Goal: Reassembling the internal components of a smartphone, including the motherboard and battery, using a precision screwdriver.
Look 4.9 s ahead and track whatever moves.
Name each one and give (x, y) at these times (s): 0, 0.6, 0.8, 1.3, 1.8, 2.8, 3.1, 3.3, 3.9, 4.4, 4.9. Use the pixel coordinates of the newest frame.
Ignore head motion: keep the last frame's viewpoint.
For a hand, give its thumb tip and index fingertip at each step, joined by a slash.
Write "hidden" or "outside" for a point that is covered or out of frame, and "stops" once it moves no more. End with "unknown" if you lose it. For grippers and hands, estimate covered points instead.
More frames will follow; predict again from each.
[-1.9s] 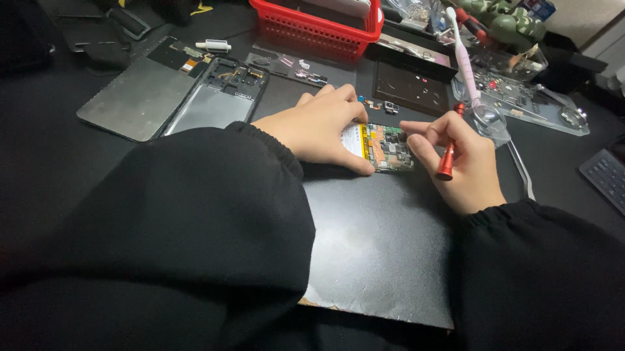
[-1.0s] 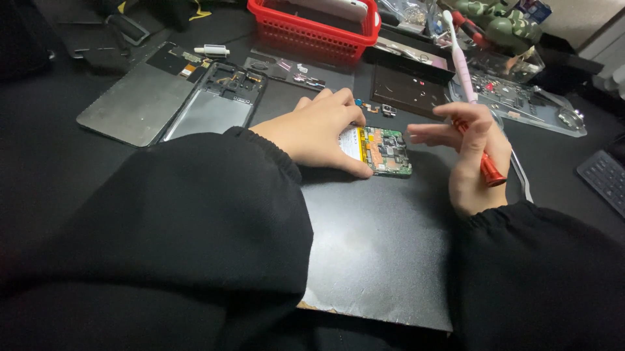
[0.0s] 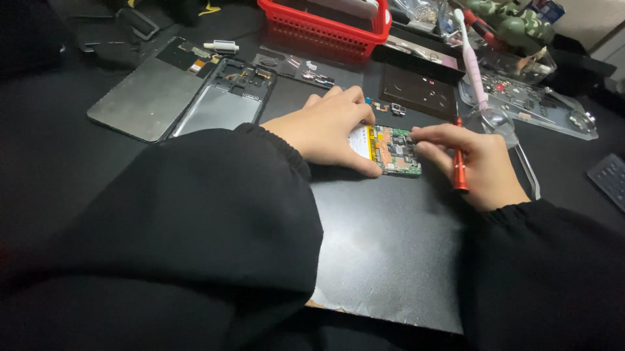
red precision screwdriver: (459, 153) (452, 151) (448, 151) (434, 153) (436, 160) (439, 158) (428, 158) (428, 161) (431, 161) (432, 159) (436, 156)
right hand: (417, 149)/(413, 138) (414, 163)/(406, 157) (415, 163)/(409, 157) (411, 159)/(416, 164) (418, 168)/(406, 152) (423, 161)/(410, 152) (419, 168)/(402, 158) (415, 170)/(406, 161) (413, 165)/(409, 158) (414, 160)/(408, 153) (415, 156)/(412, 145)

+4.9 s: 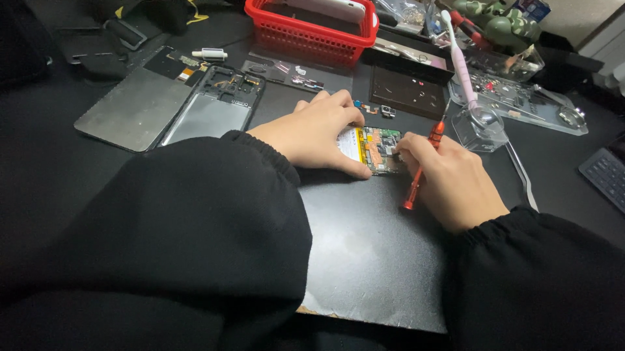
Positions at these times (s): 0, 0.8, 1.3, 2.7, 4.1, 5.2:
red precision screwdriver: (427, 158) (439, 149) (460, 146) (434, 120) (439, 131) (437, 128)
small black camera module: (394, 149) (401, 149) (423, 133) (409, 115) (403, 120) (403, 119)
right hand: (406, 158)/(403, 147) (419, 141)/(412, 137) (437, 127)/(430, 127) (424, 123)/(419, 110) (414, 119)/(416, 122) (416, 124)/(413, 113)

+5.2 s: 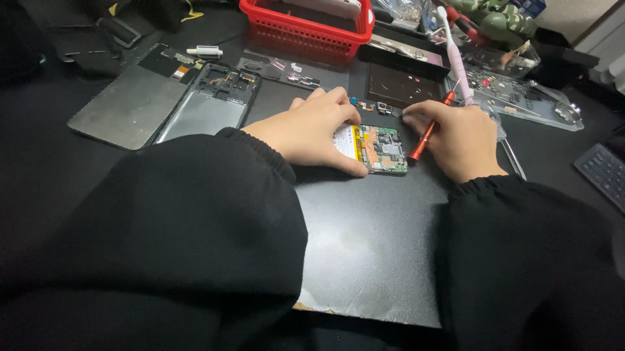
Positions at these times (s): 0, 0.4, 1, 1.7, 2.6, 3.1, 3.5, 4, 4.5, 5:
red precision screwdriver: (434, 124) (431, 123) (431, 120) (497, 97) (497, 101) (507, 44) (523, 34) outside (587, 115) (522, 121)
pink electric toothbrush: (456, 59) (456, 59) (456, 59) (456, 59) (456, 59) (456, 59) (502, 30) (622, 71) (563, 97) (563, 97)
right hand: (412, 120)/(409, 109) (411, 120)/(411, 112) (412, 118)/(411, 110) (457, 114)/(489, 90) (448, 105)/(494, 96) (467, 61)/(505, 49) (506, 52)/(526, 33) outside/(622, 56) (547, 118)/(596, 109) (453, 124)/(516, 117)

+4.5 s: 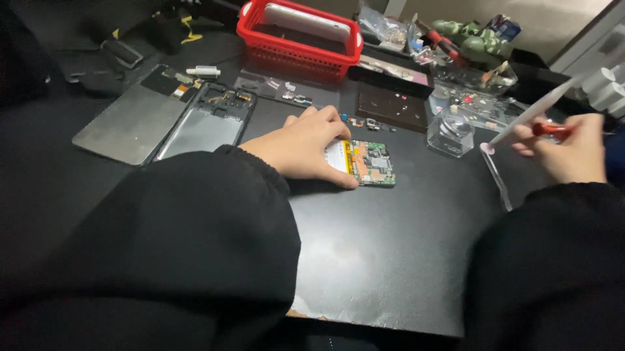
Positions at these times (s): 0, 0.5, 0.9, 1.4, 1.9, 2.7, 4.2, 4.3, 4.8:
red precision screwdriver: (559, 130) (499, 136) (490, 135) (491, 149) (458, 143) (425, 124) (411, 140) (410, 140) (420, 175)
left hand: (356, 188)/(352, 141) (356, 189)/(351, 140) (356, 190)/(350, 141) (358, 186)/(350, 140) (361, 187)/(349, 137) (345, 186)/(341, 131) stops
right hand: (523, 133)/(566, 124) (437, 139)/(494, 132) (442, 146)/(489, 131) (500, 102)/(459, 102) (474, 112)/(437, 129) (431, 118)/(449, 115) (407, 132)/(443, 112) (406, 132)/(440, 112) (412, 174)/(445, 172)

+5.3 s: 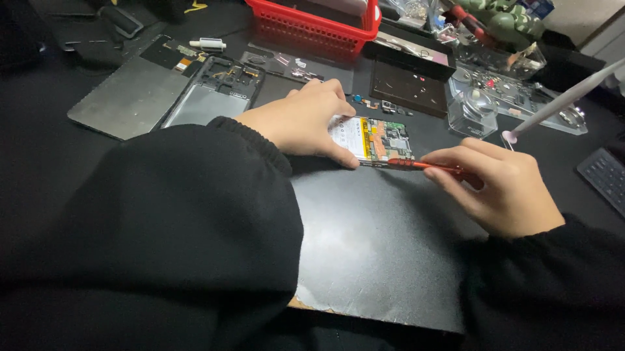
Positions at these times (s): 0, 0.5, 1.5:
right hand: (430, 173)/(423, 166) (419, 181)/(416, 171) (416, 178)/(414, 166)

